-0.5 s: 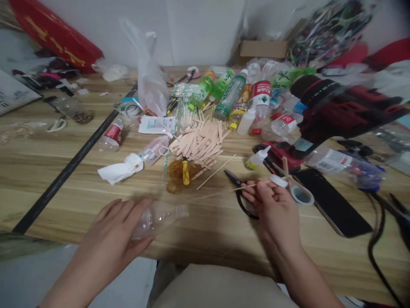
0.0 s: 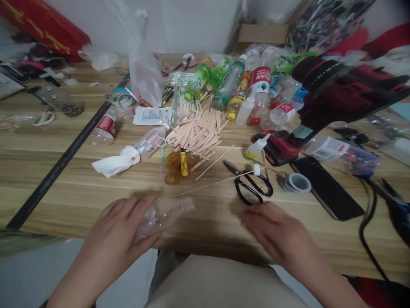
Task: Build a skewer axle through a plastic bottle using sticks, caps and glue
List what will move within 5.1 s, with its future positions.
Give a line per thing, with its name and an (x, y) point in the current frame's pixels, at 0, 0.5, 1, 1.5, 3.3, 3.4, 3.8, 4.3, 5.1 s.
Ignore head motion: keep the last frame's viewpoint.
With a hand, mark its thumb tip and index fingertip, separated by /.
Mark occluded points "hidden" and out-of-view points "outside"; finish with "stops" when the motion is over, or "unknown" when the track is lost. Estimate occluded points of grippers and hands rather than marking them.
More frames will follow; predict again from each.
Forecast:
clear plastic bottle with red and white label: (151, 220) (151, 211) (154, 200) (178, 212) (191, 190) (193, 191) (197, 194) (204, 193) (212, 206)
thin metal wire: (225, 240) (248, 216) (246, 222) (212, 186) hidden hidden hidden hidden (267, 173)
left hand: (158, 226)/(158, 197) (167, 198)/(161, 181) (153, 176)/(162, 176) (167, 180)/(200, 183) (207, 210)/(190, 172) (209, 211)/(191, 174) (203, 204)/(198, 190) (215, 214)/(196, 185) (220, 234)/(204, 193)
right hand: (244, 220)/(240, 216) (212, 231)/(214, 238) (205, 255)/(213, 266) (220, 188)/(220, 195) unknown

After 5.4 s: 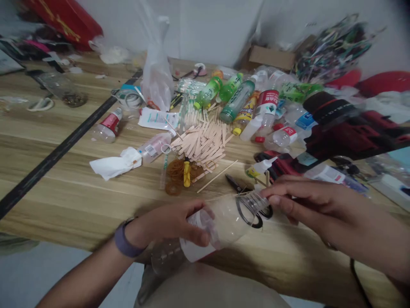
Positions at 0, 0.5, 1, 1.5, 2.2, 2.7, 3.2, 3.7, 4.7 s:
clear plastic bottle with red and white label: (209, 229) (204, 245) (211, 251) (211, 250) (199, 249) (199, 250) (201, 249) (201, 243) (202, 245)
thin metal wire: (263, 199) (248, 204) (247, 216) (249, 220) (254, 232) (255, 233) (253, 219) (256, 202) (257, 208)
left hand: (215, 250)/(212, 226) (212, 231)/(217, 245) (222, 230)/(225, 255) (241, 289)/(240, 241) (221, 262)/(232, 233) (228, 265)/(233, 236) (226, 250)/(239, 238) (217, 245)/(240, 233) (219, 216)/(237, 229)
right hand: (265, 199)/(262, 209) (250, 210)/(255, 209) (242, 231)/(266, 226) (242, 238)/(267, 233) (265, 230)/(244, 214) (265, 234)/(249, 210) (261, 216)/(247, 208) (266, 193)/(260, 191) (264, 210)/(261, 214)

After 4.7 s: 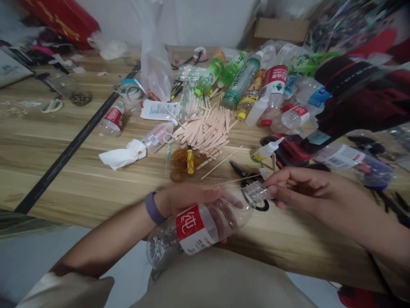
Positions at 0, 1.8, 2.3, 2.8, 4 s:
clear plastic bottle with red and white label: (205, 224) (234, 250) (233, 248) (233, 178) (217, 187)
thin metal wire: (259, 188) hidden hidden (257, 223) hidden
left hand: (221, 197)/(240, 210) (228, 278)/(231, 231) (225, 270)/(233, 233) (209, 191)/(221, 194) (191, 179)/(212, 174)

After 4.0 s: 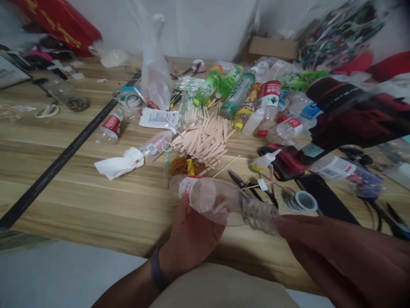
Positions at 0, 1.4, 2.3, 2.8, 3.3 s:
clear plastic bottle with red and white label: (217, 201) (220, 185) (229, 201) (217, 208) (215, 209)
thin metal wire: hidden (234, 225) (249, 226) hidden hidden
left hand: (190, 192)/(211, 187) (181, 175)/(191, 171) (181, 179)/(204, 172) (191, 198)/(213, 188) (187, 203)/(211, 180)

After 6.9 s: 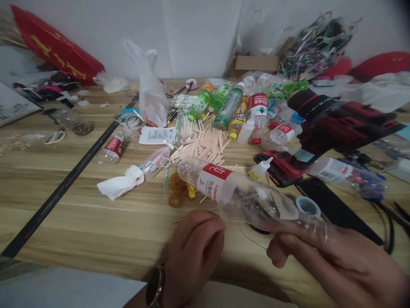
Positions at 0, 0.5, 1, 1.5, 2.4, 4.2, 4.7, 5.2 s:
clear plastic bottle with red and white label: (240, 193) (242, 191) (233, 203) (230, 208) (231, 199) (216, 265) (213, 272) (213, 277)
thin metal wire: (249, 237) (247, 235) (252, 218) (245, 231) (245, 237) hidden hidden (242, 234)
left hand: (218, 230)/(229, 227) (234, 213)/(233, 213) (233, 213)/(232, 208) (228, 212)/(228, 220) (228, 210)/(232, 202) (211, 286)/(228, 269) (212, 306)/(222, 274) (213, 307)/(225, 280)
right hand: (290, 239)/(261, 228) (288, 247)/(259, 229) (292, 259)/(258, 248) (284, 262)/(253, 249) (271, 245)/(240, 230) unknown

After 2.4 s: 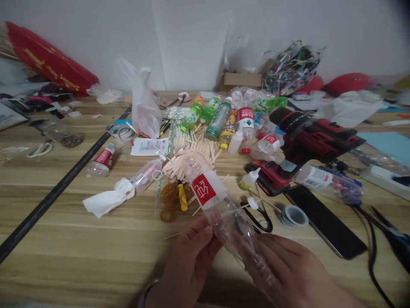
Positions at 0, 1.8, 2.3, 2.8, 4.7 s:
clear plastic bottle with red and white label: (221, 212) (206, 287) (203, 295) (203, 300) (204, 302)
left hand: (218, 224)/(223, 216) outside/(219, 291) outside/(214, 296) outside/(217, 303) outside/(218, 294)

